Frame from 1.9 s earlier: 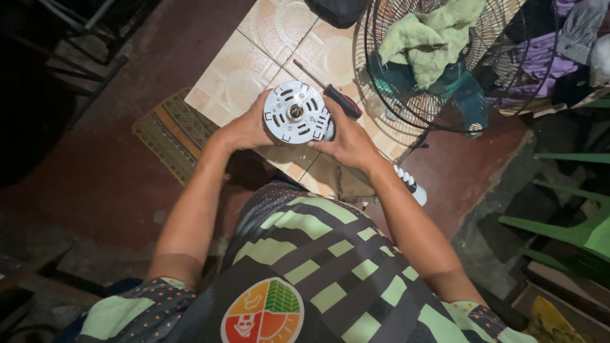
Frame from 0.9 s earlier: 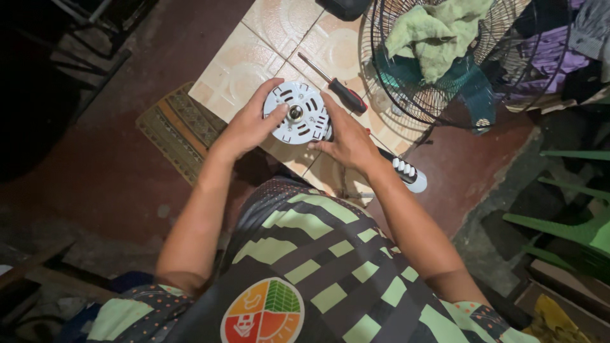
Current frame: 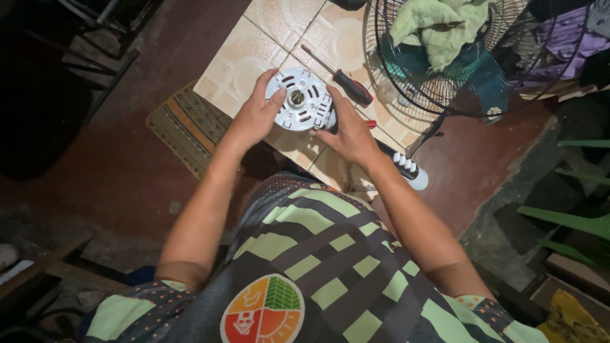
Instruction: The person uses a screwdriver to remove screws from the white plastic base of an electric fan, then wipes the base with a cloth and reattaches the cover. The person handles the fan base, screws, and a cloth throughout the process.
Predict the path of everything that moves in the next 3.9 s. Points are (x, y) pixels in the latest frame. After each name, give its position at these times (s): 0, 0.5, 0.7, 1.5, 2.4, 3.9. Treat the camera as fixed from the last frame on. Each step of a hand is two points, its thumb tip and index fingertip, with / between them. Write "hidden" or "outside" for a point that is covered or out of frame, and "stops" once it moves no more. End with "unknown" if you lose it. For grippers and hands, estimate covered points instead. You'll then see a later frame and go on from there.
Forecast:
left hand: (285, 95)/(275, 70) (293, 139)/(278, 78) (295, 141)/(275, 78) (307, 129)/(268, 63) (273, 86)/(275, 73) (278, 94)/(266, 79)
right hand: (313, 136)/(329, 85) (319, 137)/(328, 84) (320, 137)/(327, 87) (325, 124)/(334, 82) (321, 132)/(329, 85) (307, 135)/(319, 77)

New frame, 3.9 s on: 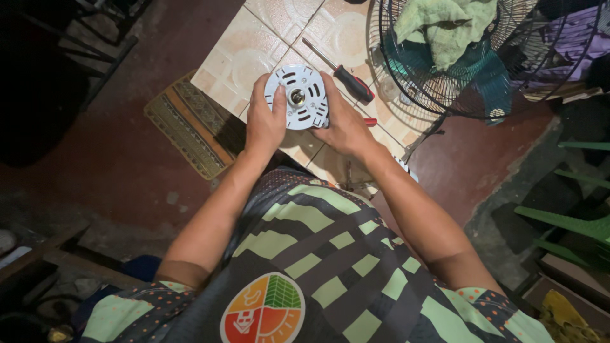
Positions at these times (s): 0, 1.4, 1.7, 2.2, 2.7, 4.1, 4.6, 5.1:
left hand: (281, 89)/(268, 74) (279, 88)/(271, 73) (278, 86)/(270, 72) (276, 87)/(270, 73) (270, 84)/(277, 74) (262, 97)/(271, 70) (273, 109)/(274, 75) (269, 105)/(268, 76)
right hand: (310, 132)/(323, 72) (325, 105)/(317, 87) (324, 105)/(317, 86) (324, 103)/(316, 88) (306, 84)/(297, 80) (308, 80)/(298, 76) (308, 84)/(298, 77) (313, 117)/(311, 89)

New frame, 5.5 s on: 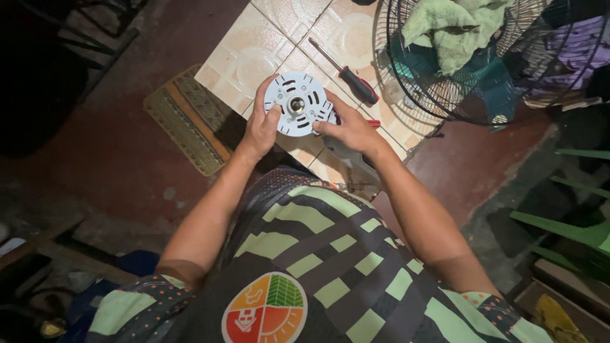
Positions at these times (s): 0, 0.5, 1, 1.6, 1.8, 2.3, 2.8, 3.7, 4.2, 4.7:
white fan motor housing with neck: (297, 105) (298, 108) (299, 111) (304, 111) (305, 110) (323, 98) (368, 86) (372, 87) (326, 117) (315, 122)
left hand: (276, 105)/(273, 77) (277, 106)/(275, 79) (277, 108)/(275, 80) (281, 109)/(279, 79) (279, 106)/(277, 77) (298, 84)/(298, 60) (309, 48)/(329, 30) (326, 94)/(316, 58) (304, 143)/(289, 112) (299, 144)/(288, 122)
right hand: (313, 127)/(316, 90) (327, 107)/(319, 96) (314, 98)/(309, 86) (325, 100)/(323, 85) (321, 145)/(339, 95) (333, 131)/(352, 90) (386, 117)/(397, 77) (387, 105)/(378, 83) (344, 120)/(339, 105) (332, 121)/(337, 102)

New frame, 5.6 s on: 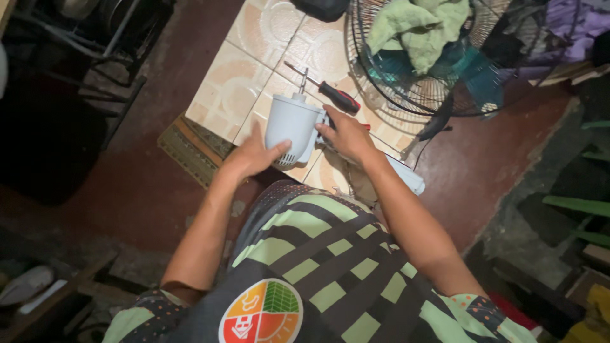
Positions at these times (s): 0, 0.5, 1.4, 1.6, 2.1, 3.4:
white fan motor housing with neck: (295, 130) (312, 127) (312, 127) (312, 127) (305, 141) (311, 129)
small white plastic knob pin: hidden hidden (343, 57) (322, 63) (278, 127) (290, 122)
left hand: (286, 139)/(263, 118) (342, 63)/(343, 58) (345, 55)/(337, 51) (318, 64)/(311, 52) (271, 127)/(268, 119) (281, 123)/(285, 118)
right hand: (317, 126)/(325, 106) (347, 107)/(349, 95) (344, 111)/(345, 100) (342, 114)/(341, 102) (326, 123)/(325, 104) (347, 147)/(358, 105)

